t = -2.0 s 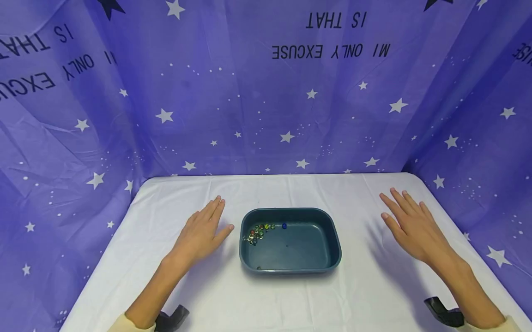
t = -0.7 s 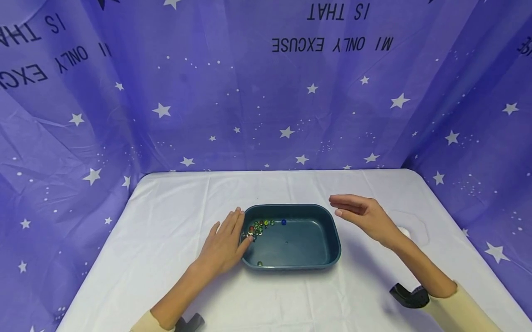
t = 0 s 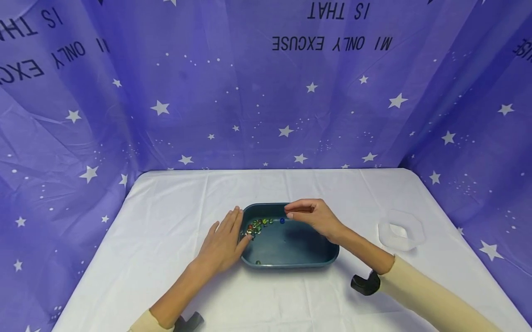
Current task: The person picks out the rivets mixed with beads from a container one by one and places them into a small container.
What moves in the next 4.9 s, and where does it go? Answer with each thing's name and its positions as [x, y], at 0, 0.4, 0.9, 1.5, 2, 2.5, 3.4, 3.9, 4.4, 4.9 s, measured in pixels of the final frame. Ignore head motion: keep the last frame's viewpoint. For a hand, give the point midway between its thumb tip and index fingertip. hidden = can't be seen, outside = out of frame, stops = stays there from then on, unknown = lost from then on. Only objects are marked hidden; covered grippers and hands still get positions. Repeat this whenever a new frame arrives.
small silver rivet: hidden hidden hidden hidden hidden [265, 226] [276, 212] [313, 200] [364, 198] [391, 201]
right hand: [285, 214] [269, 221] [267, 220] [263, 225] [262, 228] [261, 229] [275, 212] [314, 199] [367, 197] [395, 203]

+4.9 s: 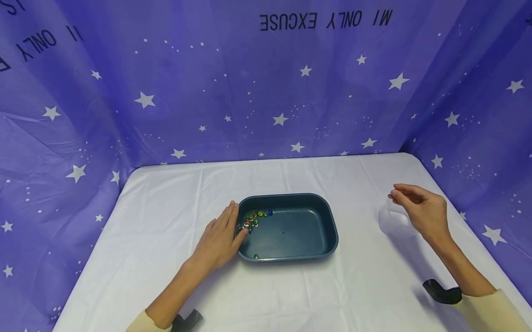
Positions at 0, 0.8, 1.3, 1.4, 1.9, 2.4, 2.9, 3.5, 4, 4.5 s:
small silver rivet: [391, 191] [401, 203] [402, 203] hidden hidden hidden hidden hidden hidden hidden
right hand: [395, 192] [403, 204] [403, 204] [401, 203] [355, 199] [300, 208] [269, 215] [254, 222] stops

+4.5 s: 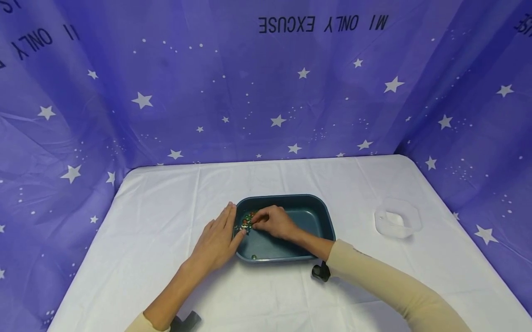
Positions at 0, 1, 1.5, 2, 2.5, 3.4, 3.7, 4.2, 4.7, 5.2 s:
small silver rivet: hidden [254, 219] [268, 204] [297, 193] [346, 190] [393, 205] [393, 206] [394, 206] hidden hidden
right hand: [250, 226] [253, 220] [267, 205] [295, 194] [346, 192] [395, 206] [396, 207] [396, 207] [397, 206] [366, 201]

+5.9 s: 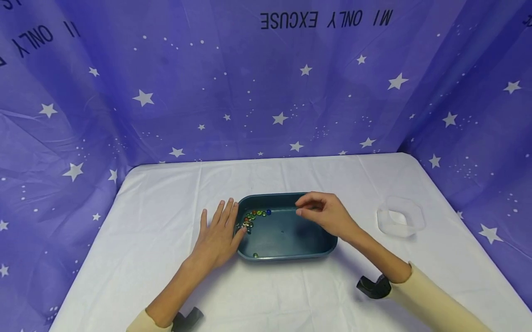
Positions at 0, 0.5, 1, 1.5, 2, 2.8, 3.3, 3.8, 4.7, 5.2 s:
small silver rivet: hidden hidden hidden hidden hidden hidden hidden [247, 223] [264, 208] [278, 203]
right hand: [296, 210] [262, 221] [249, 222] [245, 222] [245, 223] [246, 224] [246, 224] [246, 224] [262, 211] [277, 204]

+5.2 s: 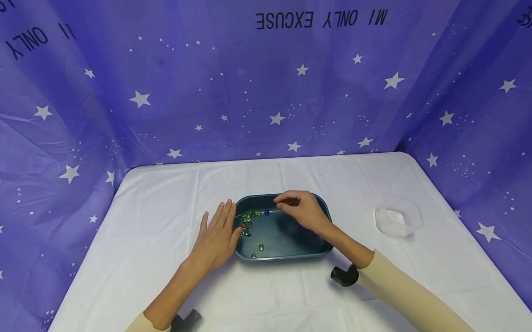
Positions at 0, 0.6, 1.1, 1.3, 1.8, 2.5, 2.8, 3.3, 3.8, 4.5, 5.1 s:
small silver rivet: [275, 203] [308, 193] [344, 187] [360, 188] [387, 194] [398, 202] [398, 203] [399, 203] [399, 205] hidden hidden
right hand: [275, 205] [307, 195] [345, 188] [361, 189] [387, 195] [399, 203] [399, 204] [400, 204] [402, 203] [376, 195] [314, 192]

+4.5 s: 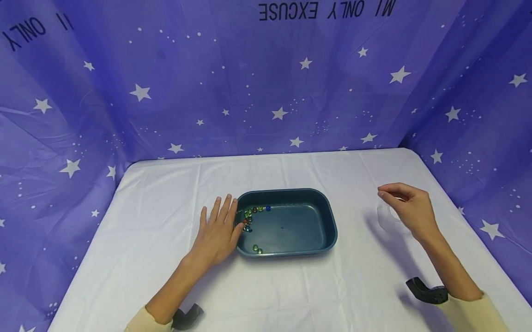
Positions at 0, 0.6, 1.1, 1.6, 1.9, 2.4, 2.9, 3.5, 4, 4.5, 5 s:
small silver rivet: hidden hidden hidden hidden hidden hidden hidden hidden [249, 218] [255, 209] [273, 201]
right hand: [379, 192] [317, 189] [266, 205] [249, 215] [249, 216] [248, 218] [248, 216] [247, 216] [248, 219] [254, 211] [272, 202]

